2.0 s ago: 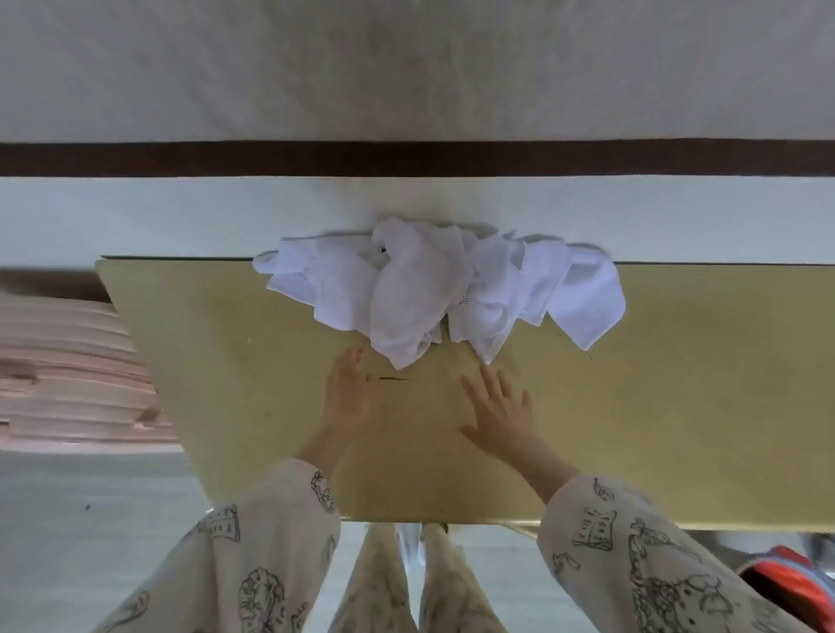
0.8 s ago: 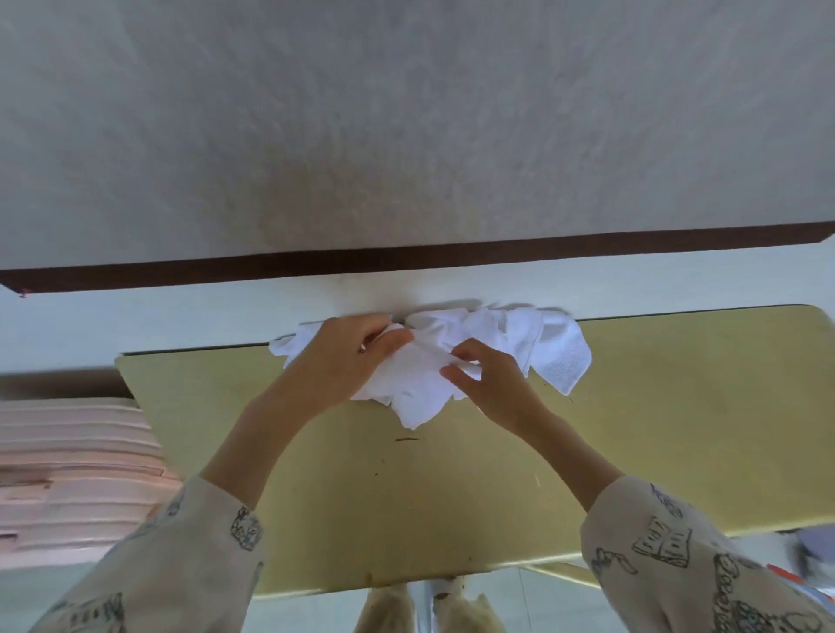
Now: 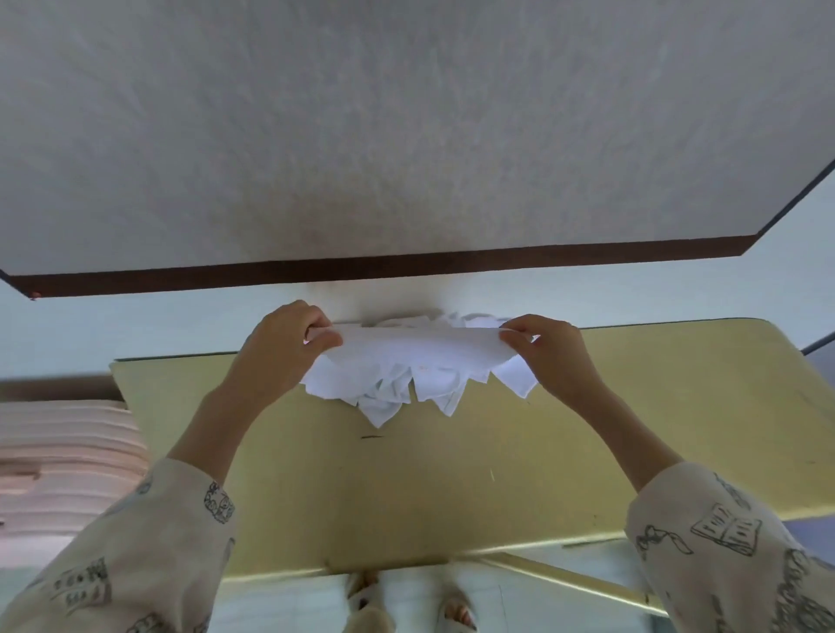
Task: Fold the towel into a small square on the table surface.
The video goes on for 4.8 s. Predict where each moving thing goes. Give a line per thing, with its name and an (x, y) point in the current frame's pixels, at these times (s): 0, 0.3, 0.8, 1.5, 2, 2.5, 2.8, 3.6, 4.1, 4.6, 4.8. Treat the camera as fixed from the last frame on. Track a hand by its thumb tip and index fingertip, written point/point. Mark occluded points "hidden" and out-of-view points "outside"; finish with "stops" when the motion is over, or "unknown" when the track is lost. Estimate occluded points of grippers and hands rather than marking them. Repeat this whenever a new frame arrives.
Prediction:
small white towel: (415, 348) (446, 442) (451, 484) (446, 478) stops
left hand: (338, 330)/(328, 335) (362, 460)/(362, 456) (384, 480)/(384, 481) (381, 444)/(380, 449) (380, 441)/(379, 450) (378, 437)/(370, 446) (421, 471)/(418, 457) (435, 483)/(420, 448) (396, 478)/(371, 483) (394, 464)/(380, 474) (380, 455)/(380, 469)
right hand: (508, 331)/(499, 333) (528, 455)/(520, 456) (515, 466)/(512, 470) (501, 432)/(503, 439) (500, 428)/(507, 439) (500, 424)/(516, 439) (479, 462)/(479, 447) (454, 479)/(466, 442) (446, 481)/(445, 449) stops

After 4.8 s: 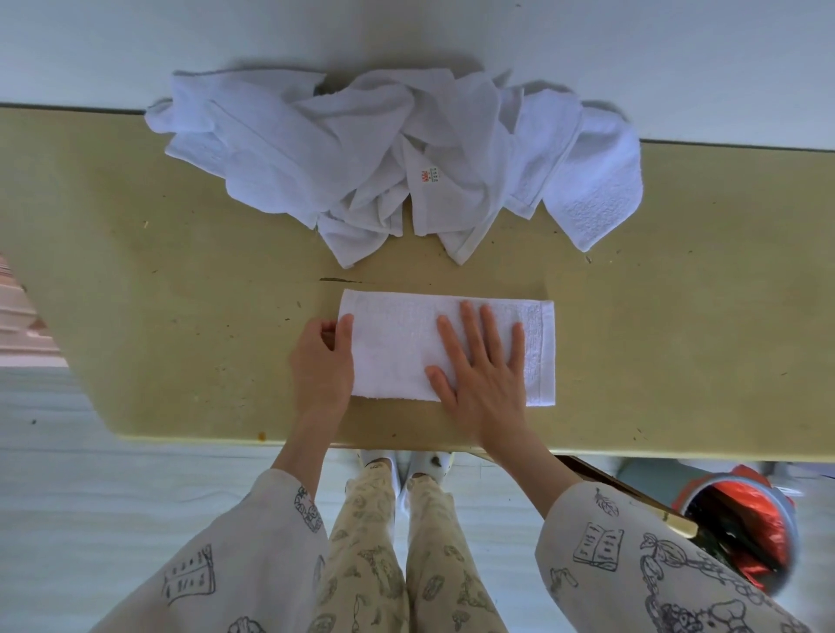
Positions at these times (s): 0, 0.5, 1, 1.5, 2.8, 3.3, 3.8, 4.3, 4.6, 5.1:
small white towel: (441, 348) (478, 351) (487, 348) stops
left hand: (344, 311)/(344, 328) (426, 301)/(422, 313) (526, 325)/(513, 333) (475, 367)/(480, 351) (473, 392)/(488, 355) (451, 386)/(453, 335) (426, 377)/(451, 328) (450, 341)/(435, 290) (483, 348)/(469, 304) (483, 349)/(453, 296)
right hand: (432, 361)/(446, 319) (548, 353)/(532, 356) (542, 350)/(530, 354) (535, 342)/(527, 345) (510, 350)/(522, 312) (509, 349)/(524, 309) (509, 349)/(528, 307) (507, 349)/(526, 308) stops

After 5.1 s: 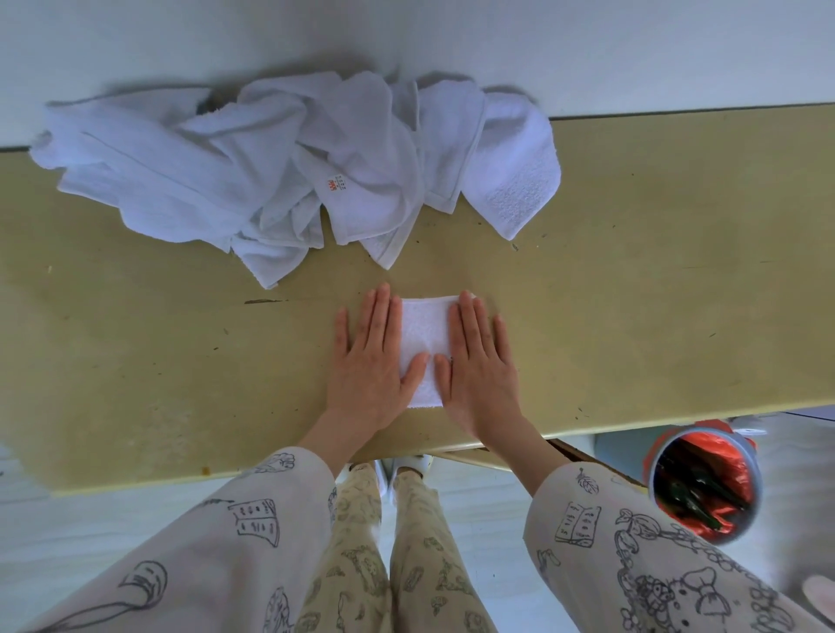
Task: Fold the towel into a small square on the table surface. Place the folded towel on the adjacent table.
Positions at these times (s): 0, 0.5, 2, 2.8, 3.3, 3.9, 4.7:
small white towel: (423, 348) (423, 350) outside hidden hidden hidden outside
left hand: (420, 351)/(386, 301) (330, 381)/(311, 345) outside unknown
right hand: (440, 350)/(463, 306) (449, 322)/(493, 322) outside unknown

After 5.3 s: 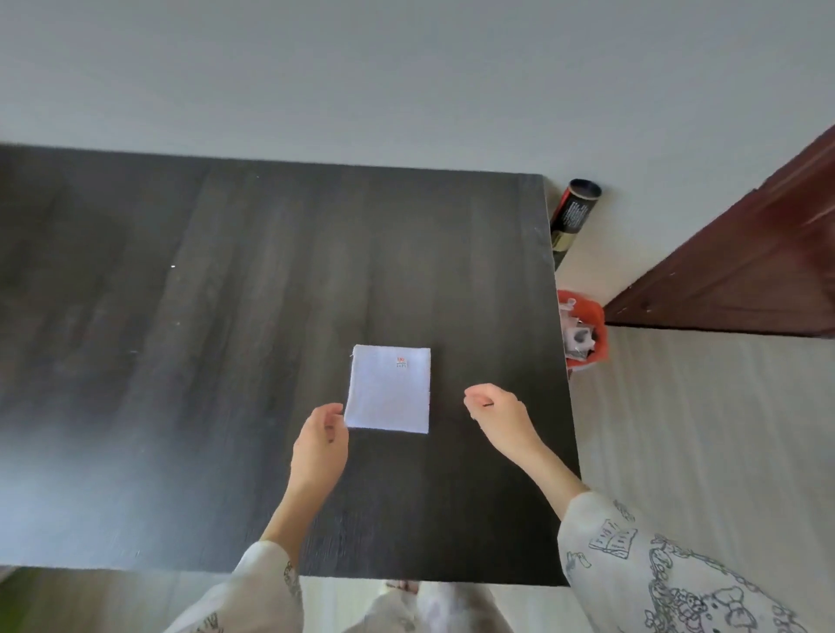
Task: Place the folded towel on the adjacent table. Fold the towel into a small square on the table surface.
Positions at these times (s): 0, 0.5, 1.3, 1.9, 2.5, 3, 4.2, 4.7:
left hand: (340, 417)/(340, 403) outside outside unknown
right hand: (466, 395)/(464, 387) outside unknown

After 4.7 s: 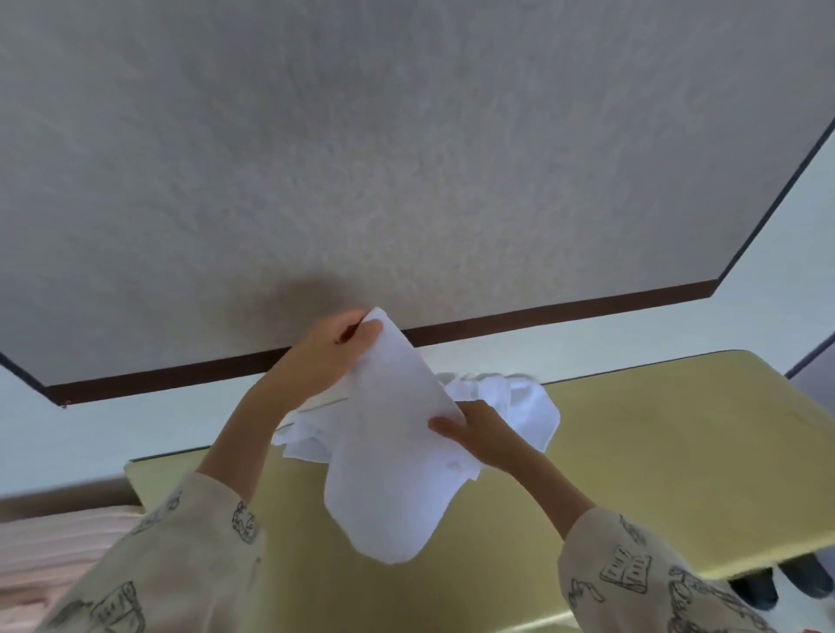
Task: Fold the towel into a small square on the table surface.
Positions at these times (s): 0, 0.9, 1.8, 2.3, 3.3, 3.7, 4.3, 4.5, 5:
small white towel: (391, 444) (491, 439) (480, 535) (477, 531) (477, 528) (474, 531) (472, 531) (474, 531) (478, 546)
left hand: (378, 318)/(375, 346) (423, 437)/(426, 444) (410, 517)/(413, 521) (404, 512)/(403, 536) (444, 541)/(442, 524) (460, 542)/(437, 510) (432, 538)/(410, 511) (414, 548)/(389, 556) (415, 535)/(398, 546)
right hand: (431, 418)/(440, 435) (564, 418)/(553, 419) (520, 483)/(525, 488) (517, 478)/(526, 488) (510, 507)/(506, 494) (489, 528)/(491, 492) (490, 527)/(492, 488) (470, 530)/(464, 499) (466, 555)/(464, 518)

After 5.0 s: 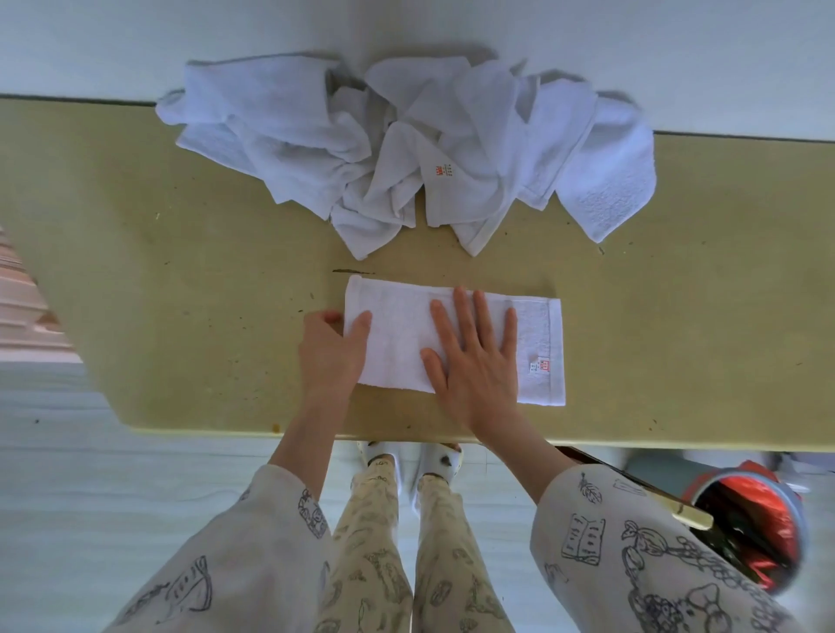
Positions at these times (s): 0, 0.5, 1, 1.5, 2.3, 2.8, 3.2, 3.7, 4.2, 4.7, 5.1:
small white towel: (449, 342) (482, 340) (508, 339) (507, 343) (519, 345) (523, 345) (520, 343) (514, 342) (509, 345) (504, 352) (495, 351)
left hand: (361, 309)/(338, 313) (420, 274)/(415, 286) (556, 326)/(547, 319) (456, 406)/(454, 355) (474, 385)/(474, 335) (477, 387)/(478, 335) (472, 380)/(478, 331) (452, 362)/(471, 310) (477, 317)/(469, 279) (491, 321)/(471, 325) (474, 301)/(457, 321)
right hand: (429, 347)/(441, 303) (528, 323)/(513, 307) (566, 317)/(541, 329) (565, 322)/(550, 330) (578, 332)/(564, 340) (581, 331)/(589, 307) (523, 346)/(540, 309) (519, 346)/(539, 308) (517, 346)/(535, 308) (514, 344)/(523, 304) (509, 351)/(512, 305)

